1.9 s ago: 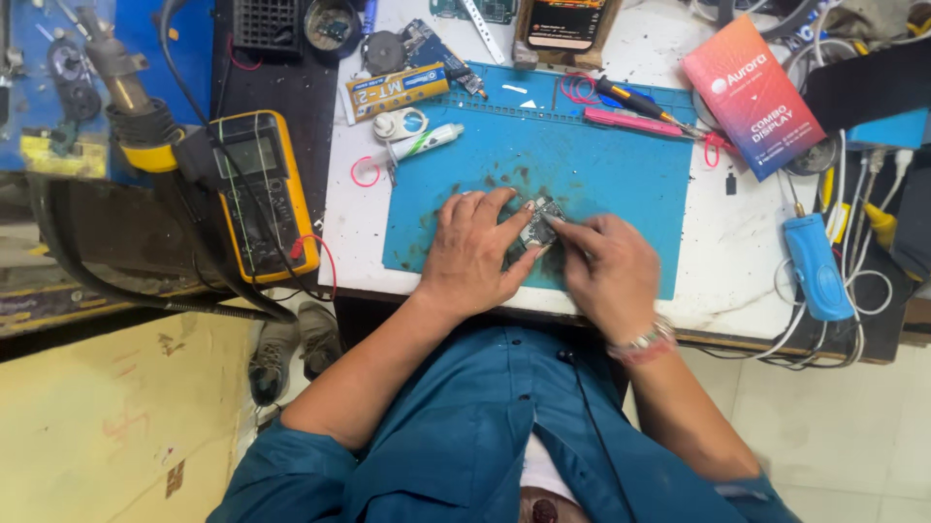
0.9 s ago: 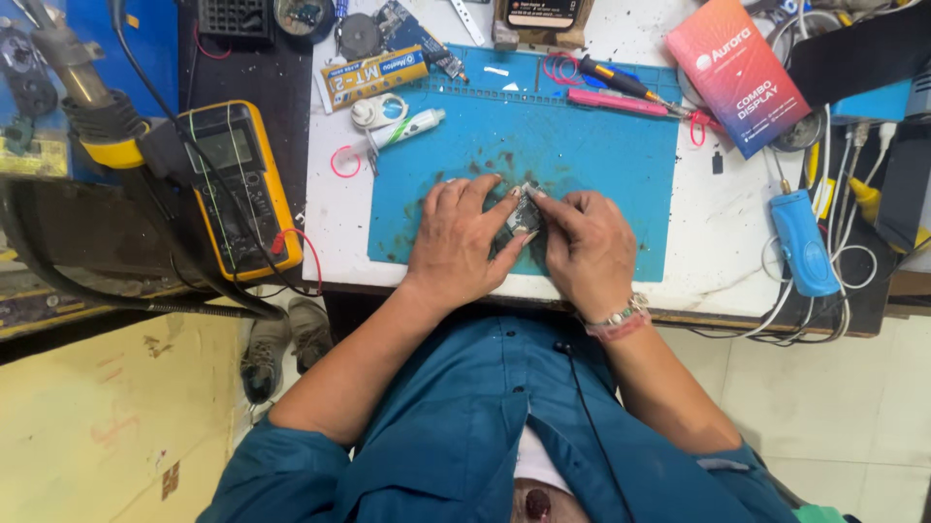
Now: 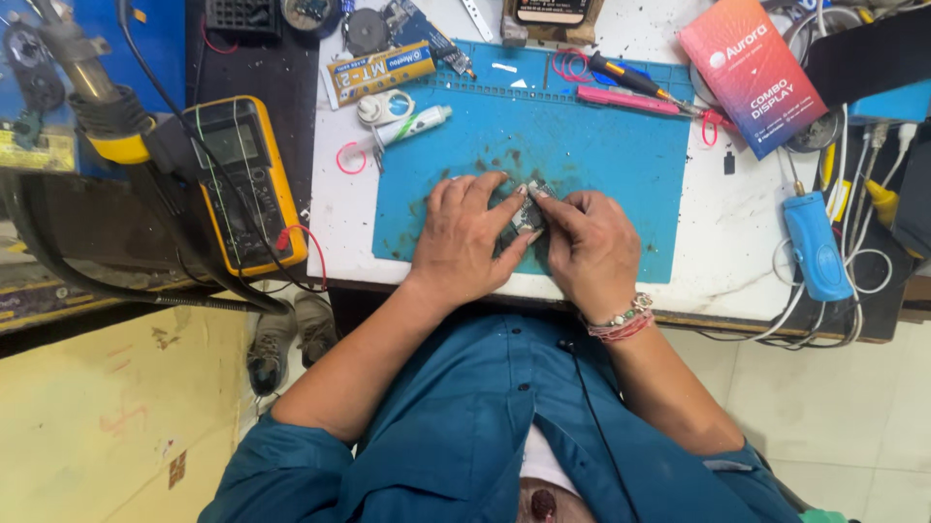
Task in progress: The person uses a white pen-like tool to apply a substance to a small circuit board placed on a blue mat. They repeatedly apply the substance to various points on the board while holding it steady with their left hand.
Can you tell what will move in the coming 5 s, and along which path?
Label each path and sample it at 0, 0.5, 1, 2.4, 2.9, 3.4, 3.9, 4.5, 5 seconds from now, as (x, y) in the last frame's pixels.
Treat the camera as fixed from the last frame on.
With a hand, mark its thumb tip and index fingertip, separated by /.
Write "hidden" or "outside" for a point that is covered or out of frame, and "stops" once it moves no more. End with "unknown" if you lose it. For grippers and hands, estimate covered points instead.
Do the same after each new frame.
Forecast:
white pen-like brush: (564, 218) (599, 248) (621, 220) (599, 226) (603, 225) (593, 236) (564, 217) (568, 215) (574, 236)
right hand: (552, 216)/(539, 199) (567, 242)/(558, 227) (587, 231)/(556, 216) (566, 239)/(539, 225) (578, 235)/(546, 215) (572, 234)/(548, 219) (548, 211)/(541, 200) (559, 211)/(547, 195) (557, 232)/(547, 214)

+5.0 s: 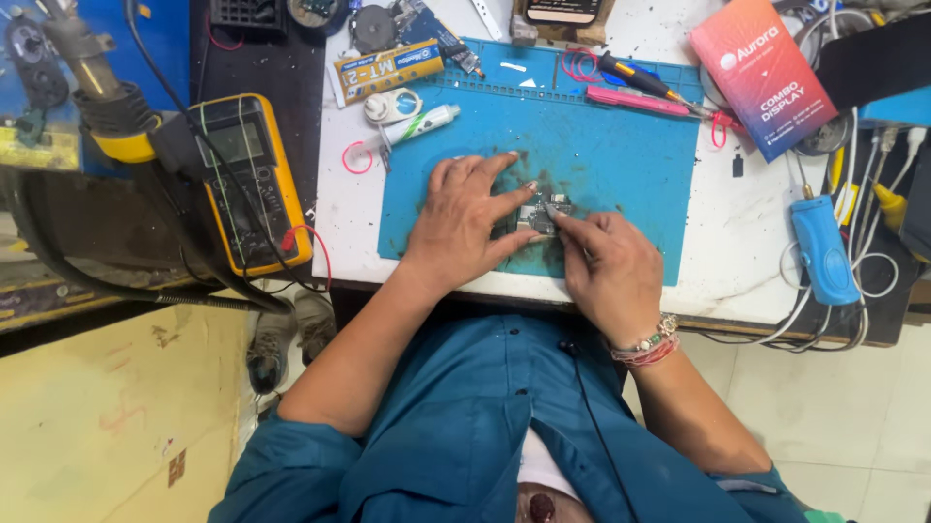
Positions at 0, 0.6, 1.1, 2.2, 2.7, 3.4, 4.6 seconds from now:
white pen-like brush: (583, 240) (584, 239) (579, 231) (590, 219) (621, 224) (624, 216) (624, 216)
right hand: (566, 235)/(556, 217) (568, 234)/(560, 218) (562, 223)/(555, 211) (579, 214)/(568, 198) (615, 226)/(611, 202) (587, 223)/(560, 213) (604, 232)/(568, 222)

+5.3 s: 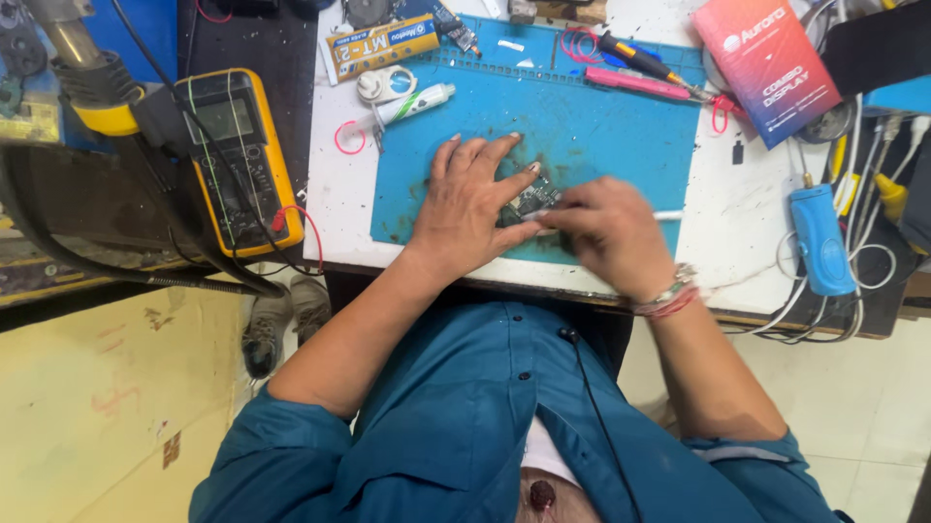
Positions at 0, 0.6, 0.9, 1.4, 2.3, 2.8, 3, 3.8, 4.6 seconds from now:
right hand: (576, 231)/(545, 219) (571, 230)/(540, 222) (576, 235)/(545, 225) (577, 233)/(548, 222) (567, 231)/(536, 222) (574, 229)/(543, 214) (589, 219)/(555, 203) (591, 218)/(557, 207) (577, 225)/(549, 210)

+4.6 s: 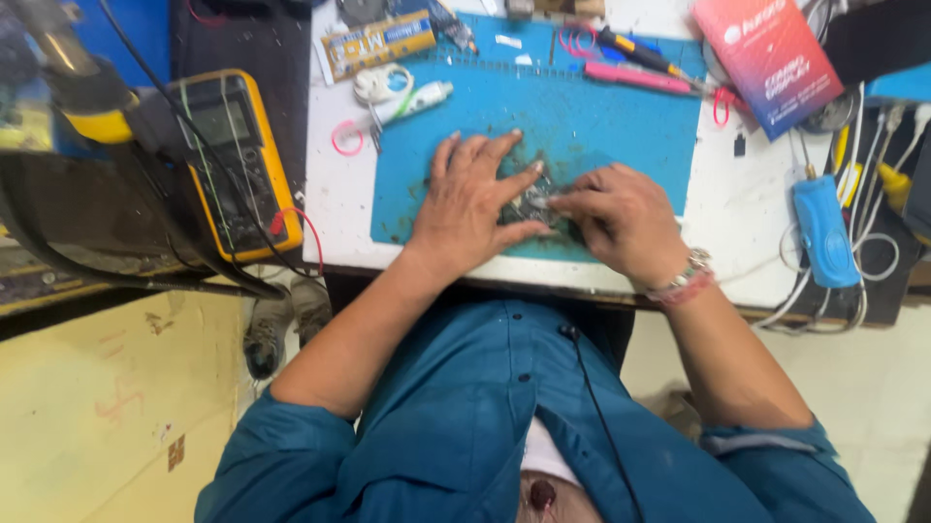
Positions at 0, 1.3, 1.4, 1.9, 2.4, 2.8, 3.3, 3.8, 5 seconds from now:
white pen-like brush: (604, 211) (601, 180) (601, 180) (611, 196) (600, 194) (606, 200) (615, 218) (609, 219) (602, 224)
right hand: (582, 219)/(554, 203) (611, 75)/(629, 26) (590, 122)/(598, 86) (573, 208)/(552, 194) (534, 50)/outside (565, 183)/(568, 158) (566, 216)/(557, 204) (567, 216)/(552, 204) (553, 223)/(544, 213)

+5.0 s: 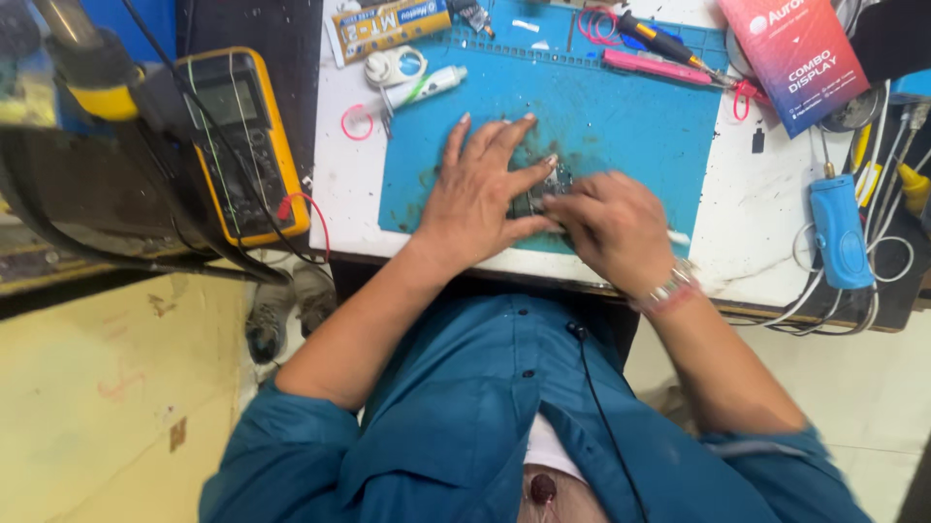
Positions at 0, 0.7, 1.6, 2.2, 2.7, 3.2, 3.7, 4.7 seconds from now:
white pen-like brush: (611, 221) (596, 241) (582, 245) (599, 253) (613, 259) (623, 244) (629, 216) (577, 210)
left hand: (549, 229)/(550, 165) (546, 266)/(549, 157) (544, 262)/(549, 164) (543, 259)/(549, 163) (549, 254)/(547, 160) (537, 229)/(556, 153) (552, 224)/(522, 153) (536, 219)/(534, 191)
right hand: (561, 219)/(553, 209) (553, 220)/(546, 211) (550, 223)/(542, 212) (548, 215)/(545, 205) (574, 237)/(564, 222) (601, 234)/(605, 218) (596, 197)/(604, 189) (571, 212)/(547, 173)

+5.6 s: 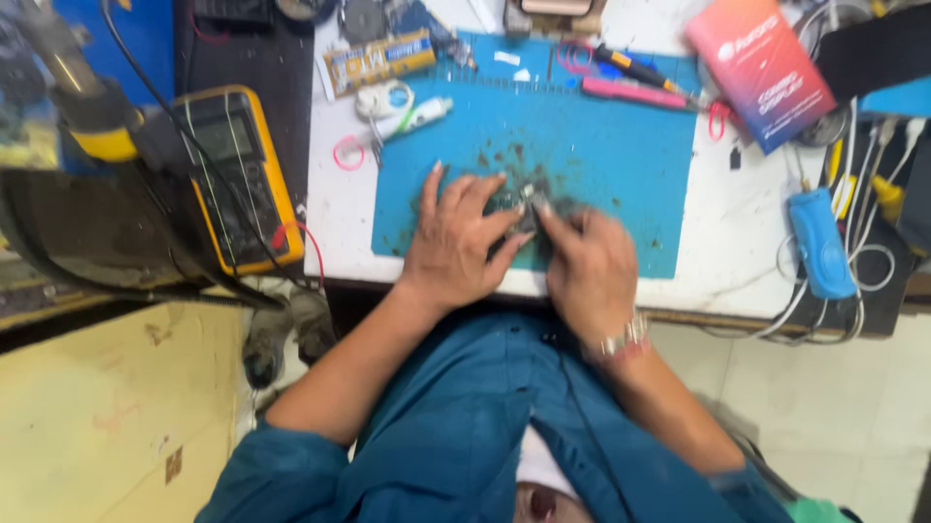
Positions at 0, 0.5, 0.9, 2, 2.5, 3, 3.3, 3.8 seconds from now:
small circuit board: (515, 208) (523, 197) (532, 204) (534, 192) (527, 194) (529, 213) (530, 211) (524, 203)
white pen-like brush: (567, 237) (570, 233) (577, 242) (584, 230) (574, 217) (576, 252) (577, 253) (569, 232)
left hand: (522, 238)/(517, 210) (524, 238)/(520, 207) (528, 238)/(527, 208) (534, 229)/(535, 199) (530, 236)/(533, 207) (528, 239)/(532, 209) (528, 240)/(531, 212) (526, 243)/(528, 216)
right hand: (564, 239)/(539, 202) (569, 247)/(545, 209) (568, 241)/(548, 203) (577, 237)/(558, 194) (570, 233)/(553, 195) (570, 242)/(552, 204) (571, 245)/(553, 205) (564, 252)/(546, 209)

